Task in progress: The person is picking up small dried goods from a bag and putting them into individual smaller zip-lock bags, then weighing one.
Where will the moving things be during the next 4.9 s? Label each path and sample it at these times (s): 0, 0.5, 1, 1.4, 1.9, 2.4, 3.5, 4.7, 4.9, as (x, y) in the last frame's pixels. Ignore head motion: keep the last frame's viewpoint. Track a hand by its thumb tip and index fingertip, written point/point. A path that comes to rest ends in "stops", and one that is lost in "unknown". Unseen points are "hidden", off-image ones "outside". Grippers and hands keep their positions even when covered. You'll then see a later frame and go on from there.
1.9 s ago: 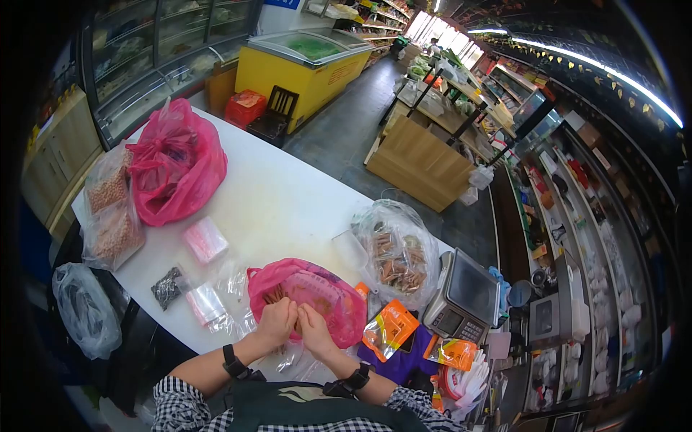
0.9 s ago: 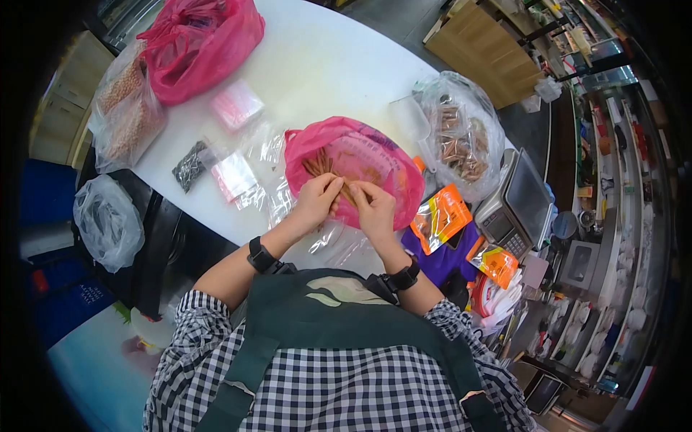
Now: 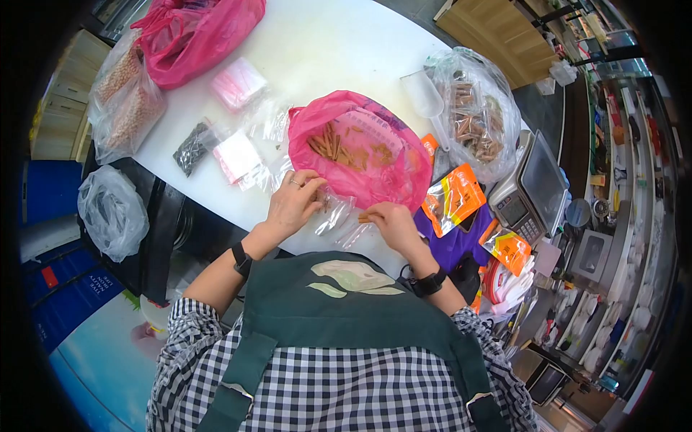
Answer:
small clear zip-lock bag: (332, 207) (331, 207) (316, 206) (323, 194) (332, 207) (333, 198) (326, 206) (337, 190) (332, 187)
few brown dried sticks: (365, 218) (347, 205) (319, 211) hidden hidden hidden hidden hidden hidden
left hand: (319, 204)/(324, 184) (316, 193)/(323, 181) (303, 187)/(304, 186) (311, 179)/(311, 179) (329, 197)/(326, 184) (329, 184)/(326, 184) (327, 180)/(329, 183) (341, 208)/(348, 188) (337, 199)/(343, 181)
right hand: (369, 217)/(368, 210) (354, 207)/(350, 200) (334, 208)/(329, 205) (336, 194)/(334, 182) (338, 194)/(335, 184) (337, 192)/(338, 183) (328, 195)/(330, 194) (354, 175)/(361, 177) (351, 181)/(358, 177)

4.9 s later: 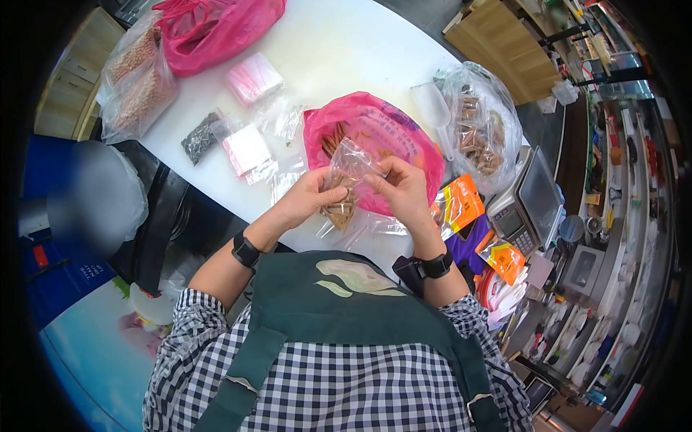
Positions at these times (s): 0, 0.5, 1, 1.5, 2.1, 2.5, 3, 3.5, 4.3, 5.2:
small clear zip-lock bag: (345, 185) (356, 177) (332, 198) (335, 189) (336, 196) (338, 191) (340, 194) (335, 191) stops
small pinch of brown dried sticks: hidden hidden hidden (354, 155) (347, 153) (354, 151) (342, 185) (331, 185) hidden hidden
left hand: (349, 197)/(355, 180) (350, 206)/(357, 180) (332, 194)/(328, 176) (322, 180)/(327, 172) (324, 190)/(337, 182) (323, 188)/(338, 176) (322, 190)/(337, 173) (322, 188)/(337, 173) (322, 189)/(335, 169) (332, 190)/(334, 179)
right hand: (363, 180)/(370, 177) (384, 160)/(388, 163) (347, 207)/(351, 203) (348, 190)/(350, 188) (350, 159)/(345, 147) (356, 156)/(355, 146) (349, 195)/(340, 183) (341, 186)/(337, 180) (331, 187)/(332, 174) (350, 198)/(353, 194)

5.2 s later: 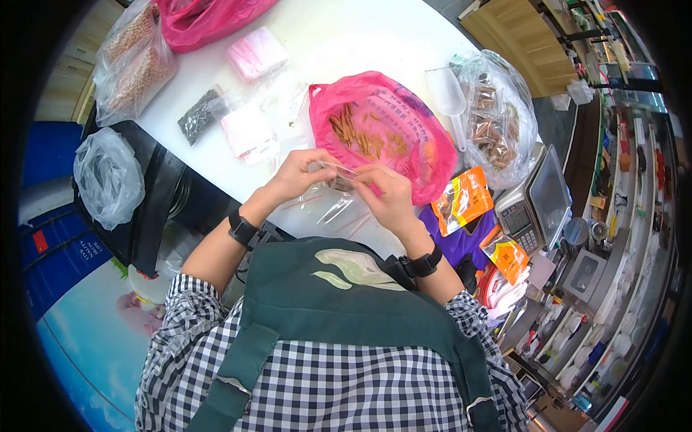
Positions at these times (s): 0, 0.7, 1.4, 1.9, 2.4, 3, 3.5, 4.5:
small clear zip-lock bag: (338, 179) (344, 167) (356, 174) (357, 193) (367, 184) (358, 176) (358, 182) (340, 162)
left hand: (336, 177)/(339, 165) (329, 133)/(340, 139) (347, 148)/(351, 153) (358, 167)/(355, 169) (364, 169)/(362, 169) (349, 153)/(349, 157) (337, 137)/(342, 143) (314, 127)/(326, 136)
right hand: (356, 186)/(359, 183) (375, 159)/(372, 156) (372, 164)/(369, 158) (366, 176)/(370, 169) (374, 177)/(380, 173) (363, 180)/(370, 173) (384, 167)/(378, 168) (379, 173)/(373, 167)

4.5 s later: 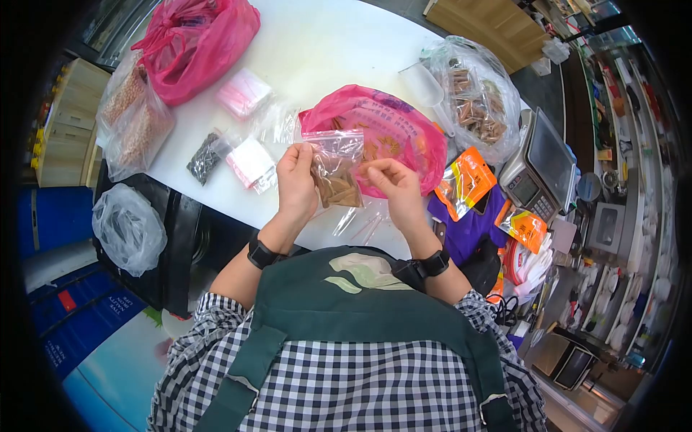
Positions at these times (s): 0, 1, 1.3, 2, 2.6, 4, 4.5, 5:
small clear zip-lock bag: (335, 168) (326, 162) (327, 162) (339, 173) (336, 174) (344, 173) stops
left hand: (305, 144)/(317, 149) (293, 143)/(305, 144) (293, 141)/(306, 143) (325, 150)/(332, 153) stops
right hand: (371, 169)/(365, 166) (360, 185)/(361, 181) (363, 173)/(365, 169) (353, 155)/(351, 159) (343, 162)/(349, 158) (344, 160)/(346, 158) (354, 164)/(355, 162) (371, 169)/(373, 167)

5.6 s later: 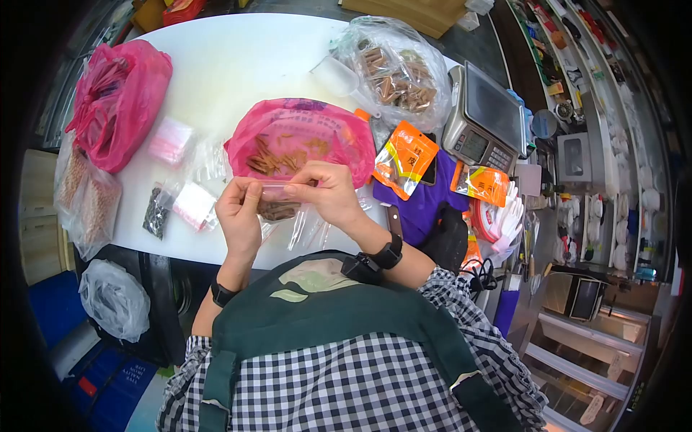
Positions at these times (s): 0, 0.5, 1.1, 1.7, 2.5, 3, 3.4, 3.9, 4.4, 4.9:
small clear zip-lock bag: (277, 201) (287, 193) (294, 159) (405, 74) stops
small clear zip-lock bag: hidden hidden hidden hidden hidden (240, 215) (240, 215) (237, 210) (237, 174) (255, 156)
left hand: (255, 181)/(261, 187) (257, 172)/(265, 175) (282, 180)/(287, 173) (259, 196)/(265, 188) (258, 182)/(244, 155) (258, 237)/(247, 221) (256, 235)/(245, 218) (239, 219)/(230, 216) (221, 185)/(219, 192) (239, 173)/(241, 175)
right hand: (288, 191)/(292, 189) (311, 173)/(312, 178) (293, 169)/(290, 166) (418, 69)/(406, 69) (293, 205)/(283, 188) (300, 218)/(297, 212) (305, 233)/(302, 227) (293, 237)/(289, 229) (264, 202)/(262, 198) (275, 173)/(270, 173)

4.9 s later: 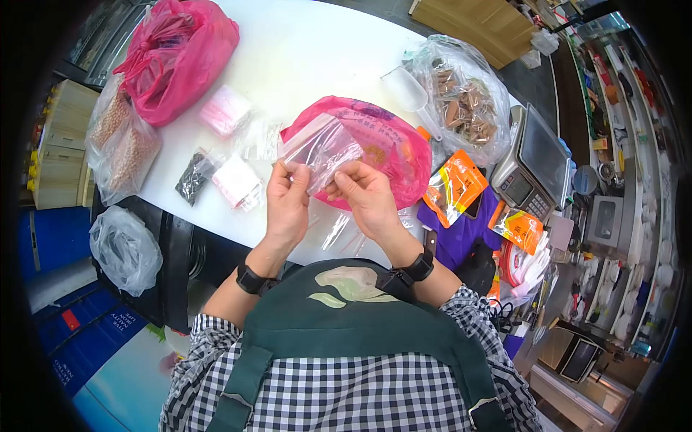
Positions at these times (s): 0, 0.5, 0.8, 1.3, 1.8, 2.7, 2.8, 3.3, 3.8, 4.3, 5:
small clear zip-lock bag: (321, 152) (332, 176) (316, 196) (318, 215) (307, 210) (305, 206) (307, 208) (312, 206) (320, 204) (327, 209) (325, 210)
bundle of brown dried sticks: (317, 153) (317, 153) (317, 153) (317, 153) (317, 148) (316, 165) (316, 166) (316, 169) (334, 177) (329, 196) (322, 191)
left hand: (300, 165)/(302, 167) (333, 185)/(323, 177) (317, 184)/(311, 193) (294, 208)/(311, 203) (289, 203)/(305, 164) (284, 199)/(295, 173) (286, 204)/(298, 186) (299, 205)/(311, 195) (309, 199)/(318, 188) (317, 200)/(321, 178) (318, 200)/(321, 176)
right hand: (339, 175)/(334, 173) (326, 194)/(332, 190) (318, 205)/(326, 205) (333, 208)/(338, 208) (317, 155)/(326, 135) (320, 169)/(317, 160) (321, 169)/(317, 160) (320, 174)/(316, 163) (339, 186)/(330, 169) (332, 201)/(327, 187) (321, 191)/(320, 184)

